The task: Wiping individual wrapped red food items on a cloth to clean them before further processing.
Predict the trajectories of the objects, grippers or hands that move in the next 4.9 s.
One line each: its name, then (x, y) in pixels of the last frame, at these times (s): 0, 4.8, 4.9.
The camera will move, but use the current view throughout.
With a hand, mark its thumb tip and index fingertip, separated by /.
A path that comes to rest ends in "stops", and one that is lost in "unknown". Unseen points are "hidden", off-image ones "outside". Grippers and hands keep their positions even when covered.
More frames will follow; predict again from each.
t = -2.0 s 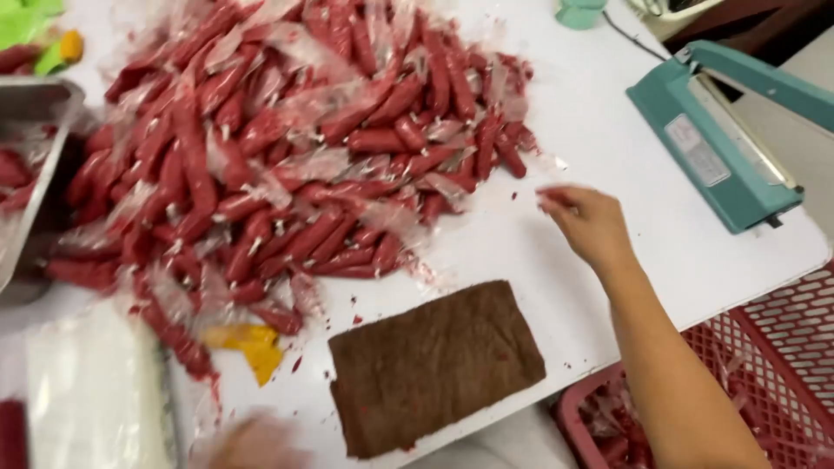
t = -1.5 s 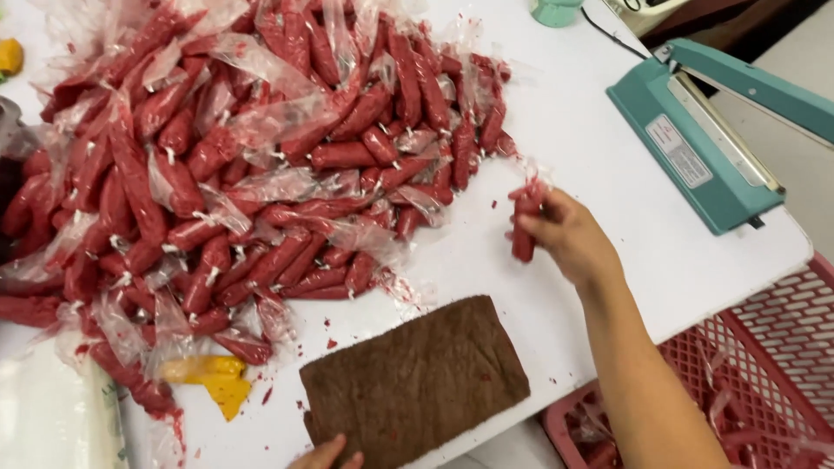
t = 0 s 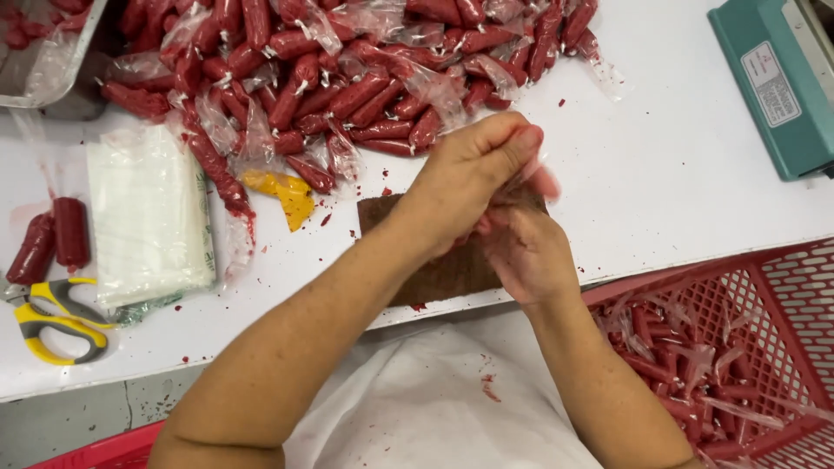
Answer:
wrapped red sausage: hidden (581, 25) (579, 88)
wrapped red sausage: hidden (568, 63) (553, 87)
left hand: (541, 144)/(539, 173) (332, 235)/(333, 202) (404, 221)/(412, 184)
right hand: (492, 216)/(490, 218) (606, 73)/(606, 83) (589, 86)/(593, 103)

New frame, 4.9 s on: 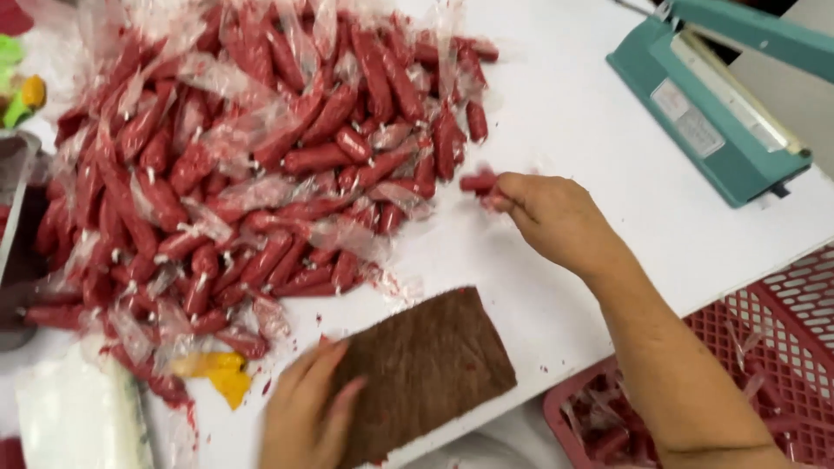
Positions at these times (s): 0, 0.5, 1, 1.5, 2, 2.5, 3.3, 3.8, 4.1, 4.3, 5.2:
wrapped red sausage: (493, 198) (427, 340) (420, 392) (422, 407) (398, 429) (401, 417) outside (402, 448) outside (396, 416) outside
wrapped red sausage: (477, 182) (408, 307) (515, 331) stops
left hand: (351, 384)/(347, 346) (455, 342)/(452, 343) (394, 326)/(435, 337) (428, 398)/(445, 400) (309, 459)/(299, 378) (404, 429)/(415, 415) outside/(425, 459) (399, 458)/(424, 435) outside outside outside
right hand: (502, 195)/(512, 208) (453, 347)/(423, 288) (426, 351)/(413, 370) (432, 377)/(418, 384) (412, 387)/(403, 393) (393, 433)/(388, 411) (398, 463)/(395, 439) (402, 428)/(384, 417) outside outside (377, 463)/(374, 461)

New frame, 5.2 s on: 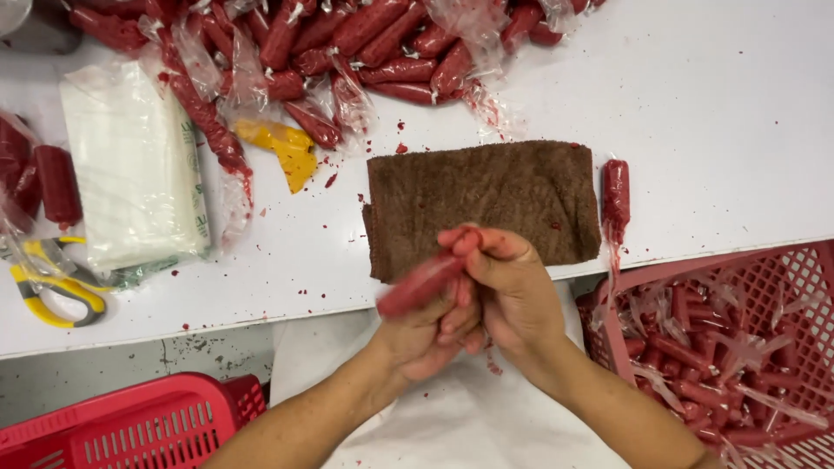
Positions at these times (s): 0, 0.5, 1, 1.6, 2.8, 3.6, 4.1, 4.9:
wrapped red sausage: (420, 287) (484, 236) (482, 249) (479, 255) hidden hidden hidden hidden
wrapped red sausage: (616, 193) (616, 193) (616, 193) (616, 193) (531, 315) (67, 163) stops
wrapped red sausage: hidden hidden hidden hidden hidden outside outside (533, 228)
left hand: (461, 282)/(474, 302) (480, 237)/(471, 273) (496, 305)/(486, 235) (504, 304)/(495, 253) (514, 224)/(542, 192) (270, 240)/(265, 199) (497, 230)/(507, 217) (587, 182)/(594, 198)
right hand: (458, 258)/(452, 258) (513, 249)/(501, 248) (500, 253)/(484, 254) (492, 257)/(501, 242) unknown

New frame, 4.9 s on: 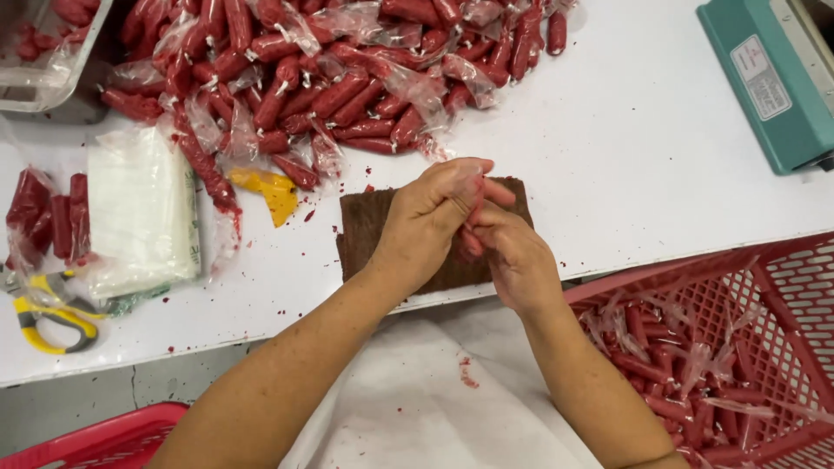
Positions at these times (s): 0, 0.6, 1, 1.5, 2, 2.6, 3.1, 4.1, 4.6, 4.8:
wrapped red sausage: (470, 234) (446, 236) (429, 260) (456, 349) (433, 238) (441, 258) (479, 255) hidden hidden hidden
wrapped red sausage: (457, 99) (457, 99) (457, 99) (457, 99) (457, 99) (457, 99) (457, 99) (473, 230) (459, 269) (453, 366)
left hand: (489, 183)/(504, 200) (444, 181)/(464, 208) (405, 319)/(428, 348) (393, 324)/(408, 327) (443, 248)/(434, 271) (456, 283)/(435, 261) (489, 222)/(495, 225) (466, 126)/(475, 137) (429, 326)/(428, 344) (418, 333)/(429, 344)
right hand: (484, 224)/(475, 224) (460, 230)/(461, 243) (409, 320)/(409, 311) (463, 352)/(453, 357) (451, 235)/(452, 232) (441, 279)/(429, 270) (480, 252)/(471, 250) (487, 223)/(479, 217) (447, 324)/(437, 322) (470, 355)/(461, 370)

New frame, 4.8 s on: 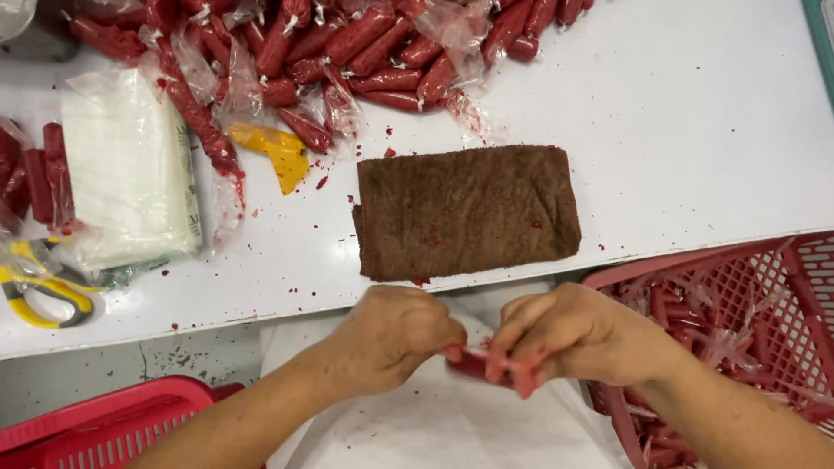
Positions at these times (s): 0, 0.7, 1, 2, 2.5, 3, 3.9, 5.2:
wrapped red sausage: (482, 367) (478, 250) (477, 247) (632, 327) hidden hidden hidden hidden
wrapped red sausage: (437, 81) (437, 81) (437, 81) (437, 81) (561, 56) (489, 184) (446, 339) (469, 257)
left hand: (453, 341)/(462, 349) (486, 266)/(473, 226) (496, 275)/(471, 248) (541, 146)/(546, 134) (532, 61)/(553, 67) (506, 107)/(514, 156) (463, 324)/(469, 330) (487, 307)/(480, 281)
right hand: (515, 373)/(501, 384) (481, 251)/(478, 256) (472, 257)/(460, 248) (631, 303)/(614, 308) (550, 115)/(561, 72) (498, 176)/(492, 196) (491, 324)/(484, 324) (472, 268)/(464, 244)

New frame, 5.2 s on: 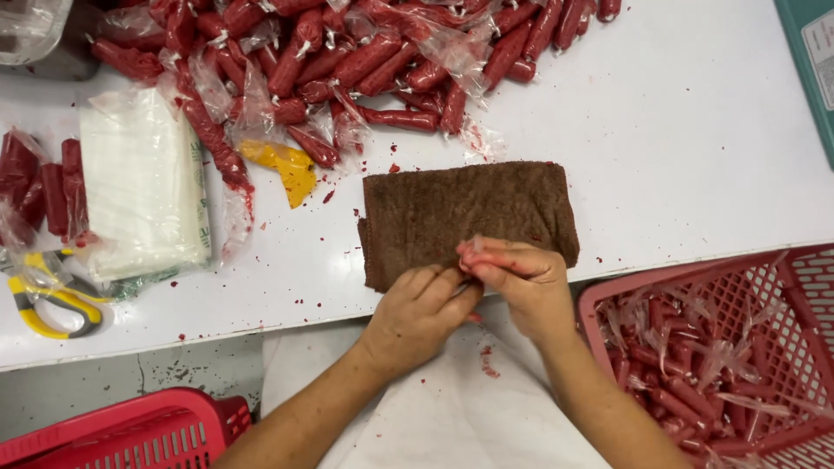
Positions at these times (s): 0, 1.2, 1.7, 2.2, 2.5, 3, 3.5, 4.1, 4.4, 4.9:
wrapped red sausage: (401, 120) (493, 233) (454, 287) (457, 299) (470, 269) (436, 310) (467, 257) (479, 256) (511, 292) hidden
wrapped red sausage: (453, 108) (453, 108) (453, 108) (453, 108) (453, 108) (453, 108) (453, 108) (453, 108) (453, 108) (517, 98)
left hand: (484, 316)/(477, 290) (451, 194)/(475, 198) (434, 253)/(416, 199) (424, 289)/(435, 309) (429, 333)/(448, 354) (463, 303)/(477, 304) (476, 263)/(454, 254) (466, 256)/(450, 216) (492, 190)/(491, 194) (471, 152)/(446, 146)
right hand: (469, 277)/(462, 254) (566, 291)/(526, 284) (457, 233)/(440, 231) (484, 270)/(459, 295) (442, 317)/(433, 313) (472, 279)/(464, 267) (474, 266)/(471, 275) (471, 257)/(495, 238) (510, 274)/(495, 268) (540, 272)/(521, 260)

